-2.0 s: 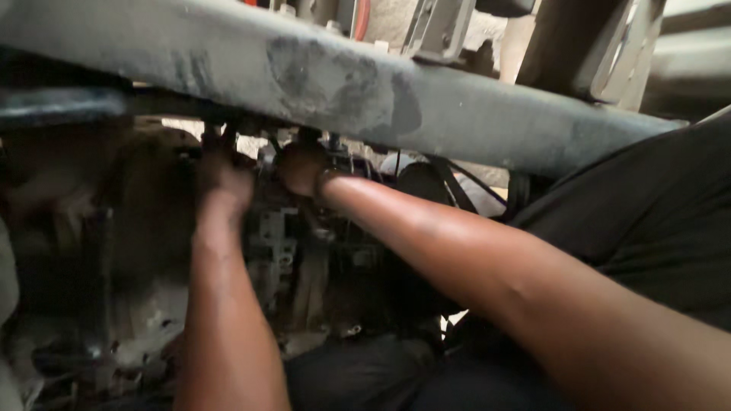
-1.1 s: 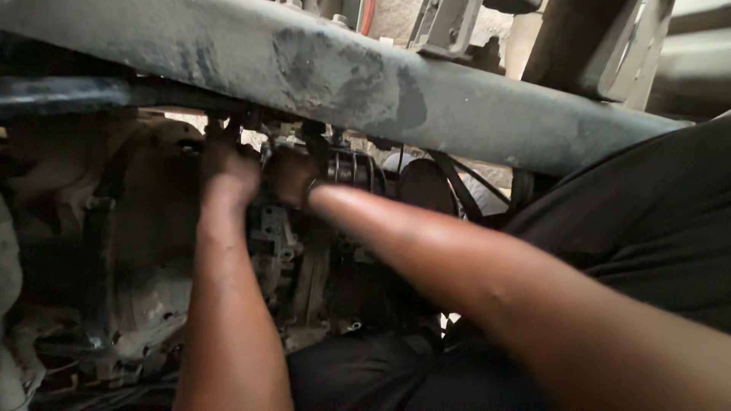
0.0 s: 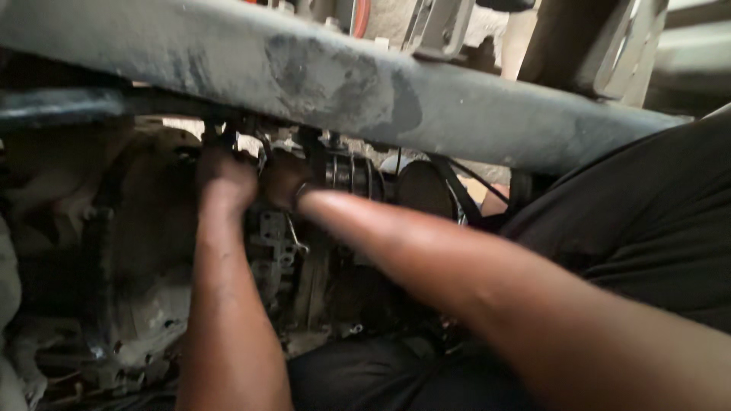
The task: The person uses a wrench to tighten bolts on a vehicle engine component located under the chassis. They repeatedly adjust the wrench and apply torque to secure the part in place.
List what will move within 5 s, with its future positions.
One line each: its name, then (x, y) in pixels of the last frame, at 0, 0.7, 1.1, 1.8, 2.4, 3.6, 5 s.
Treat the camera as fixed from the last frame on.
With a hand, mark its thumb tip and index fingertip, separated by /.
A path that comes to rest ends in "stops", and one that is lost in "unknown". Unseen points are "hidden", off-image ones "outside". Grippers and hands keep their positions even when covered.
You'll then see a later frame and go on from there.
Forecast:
silver offset ring wrench: (281, 196) (298, 188) (263, 198) (290, 194) (309, 169) (308, 166) (302, 161)
left hand: (242, 161)/(232, 138) (243, 155)/(214, 122) (241, 162)/(227, 141) (246, 161)/(236, 135) (244, 168)/(233, 137) (247, 175)/(237, 137) (242, 165)/(230, 136)
right hand: (265, 183)/(269, 176) (283, 179)/(290, 172) (261, 191)/(262, 177) (275, 184)/(281, 181) (287, 164)/(290, 159) (299, 165)/(298, 155) (291, 157)/(293, 154)

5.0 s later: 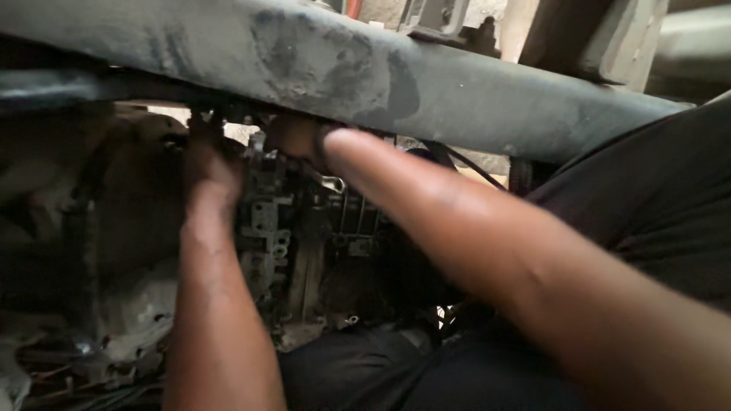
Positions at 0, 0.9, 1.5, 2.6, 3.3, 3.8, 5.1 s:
silver offset ring wrench: (297, 152) (265, 192) (254, 192) (300, 163) (279, 179) (267, 189) (279, 213)
left hand: (234, 156)/(221, 125) (231, 164)/(222, 149) (236, 161)/(219, 118) (230, 164)/(222, 154) (226, 159)/(220, 148) (230, 157)/(226, 145) (220, 164)/(217, 169)
right hand: (285, 147)/(288, 145) (260, 183)/(264, 170) (250, 183)/(256, 171) (281, 157)/(278, 161) (290, 222)/(287, 226) (263, 197)/(272, 193) (281, 225)/(285, 215)

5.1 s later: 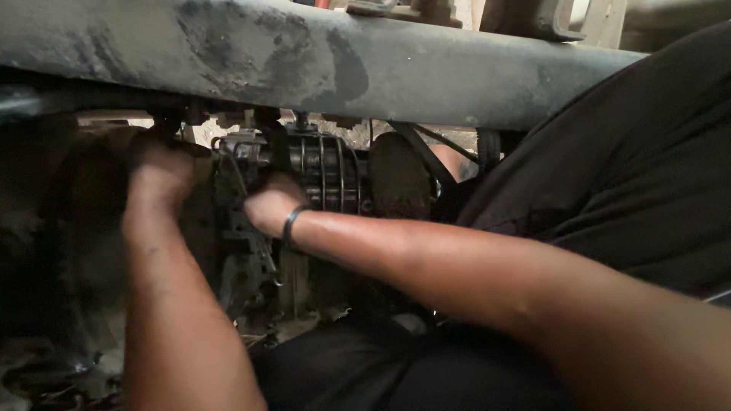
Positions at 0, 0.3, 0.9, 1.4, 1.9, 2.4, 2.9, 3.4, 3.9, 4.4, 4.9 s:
silver offset ring wrench: (248, 205) (255, 238) (235, 180) (235, 180) (226, 183) (230, 185) (247, 166) (236, 183) (226, 177) (235, 175) (241, 179)
left hand: (184, 163)/(183, 168) (178, 160)/(177, 165) (190, 154)/(181, 148) (198, 141)/(183, 127) (191, 145)/(178, 130) (180, 151)/(167, 139) (172, 154)/(162, 141) (174, 159)/(162, 144) (189, 139)/(172, 115) (195, 127)/(178, 98) (180, 161)/(157, 140)
right hand: (251, 218)/(255, 208) (243, 229)/(244, 232) (233, 193)/(240, 190) (233, 203)/(243, 202) (229, 207)/(236, 206) (234, 215)/(233, 209) (259, 206)/(261, 201) (243, 215)/(247, 212) (235, 206)/(240, 203) (245, 203)/(247, 199) (253, 201)/(254, 196)

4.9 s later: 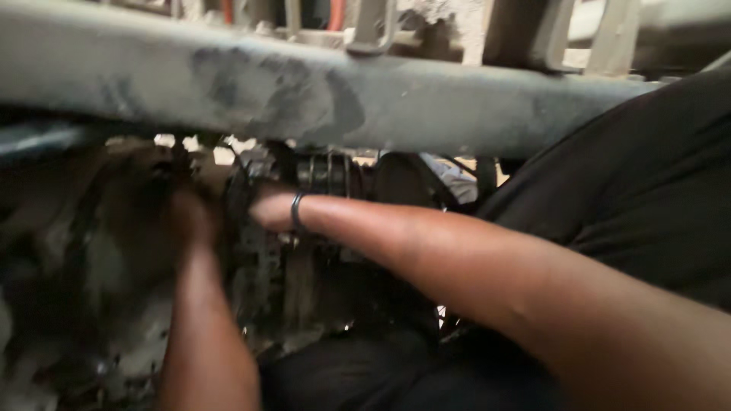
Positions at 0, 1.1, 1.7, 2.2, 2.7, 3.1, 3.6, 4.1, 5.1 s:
left hand: (196, 185)/(175, 166) (210, 174)/(207, 168) (219, 190)/(192, 175) (214, 169)/(196, 146) (218, 164)/(203, 152) (214, 154)/(205, 148) (228, 169)/(216, 168) (223, 170)/(211, 171) (214, 170)/(201, 153)
right hand: (266, 217)/(267, 212) (275, 221)/(275, 217) (272, 220)/(273, 217) (277, 217)/(279, 215) (270, 230)/(272, 225) (257, 227)/(262, 223) (246, 218)/(253, 215) (260, 227)/(256, 221) (256, 226)/(255, 225)

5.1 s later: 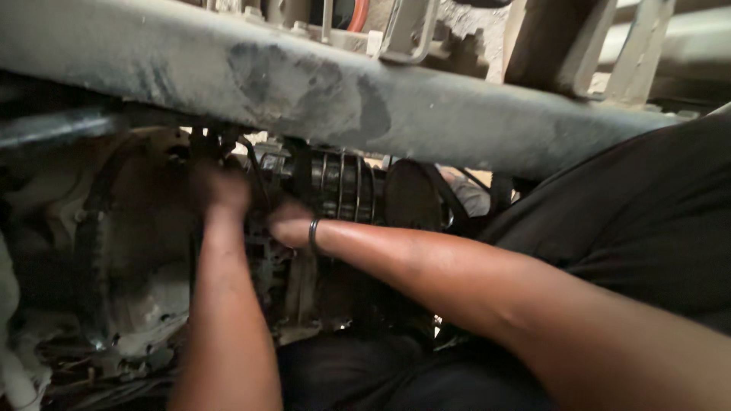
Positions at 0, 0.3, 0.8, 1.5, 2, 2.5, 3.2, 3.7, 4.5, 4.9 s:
silver offset ring wrench: (265, 194) (259, 198) (259, 194) (267, 197) (250, 197) (248, 199) (263, 192) stops
left hand: (231, 162)/(220, 144) (231, 163)/(220, 145) (229, 161)/(221, 159) (226, 179)/(221, 181) (214, 162)/(213, 154) (216, 166)/(212, 146) (221, 177)/(209, 151) (231, 164)/(219, 141) (234, 163)/(223, 146) (239, 165)/(231, 165)
right hand: (262, 221)/(260, 220) (262, 223)/(262, 227) (268, 220)/(269, 223) (271, 228)/(273, 226) (248, 211)/(255, 206) (239, 212)/(244, 209) (261, 219)/(264, 218) (262, 220)/(262, 215) (261, 219)/(256, 208) (250, 221)/(246, 203)

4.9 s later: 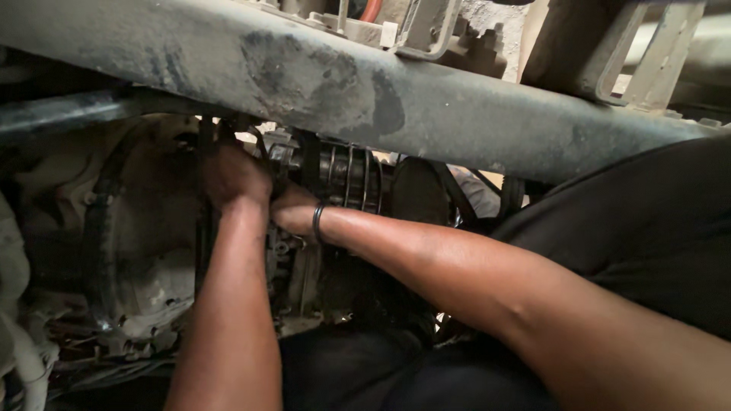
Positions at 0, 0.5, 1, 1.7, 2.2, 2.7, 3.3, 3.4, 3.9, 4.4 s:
silver offset ring wrench: (272, 185) (271, 183) (269, 187) (291, 177) (282, 185) (278, 181) (311, 175) (296, 176) (277, 183) (278, 189)
left hand: (249, 154)/(241, 153) (251, 157)/(244, 158) (263, 157)/(244, 145) (246, 172)/(241, 154) (242, 160)/(239, 154) (245, 154)/(239, 155) (238, 155)/(234, 143) (237, 152)/(232, 146) (241, 147)/(234, 149) (238, 150)/(234, 129)
right hand: (258, 210)/(254, 192) (260, 207)/(255, 192) (266, 214)/(264, 208) (292, 200)/(300, 202) (284, 209)/(290, 209) (274, 191)/(283, 190) (301, 170)/(306, 161) (292, 178)/(297, 168) (270, 178)/(277, 168) (288, 162)/(289, 162)

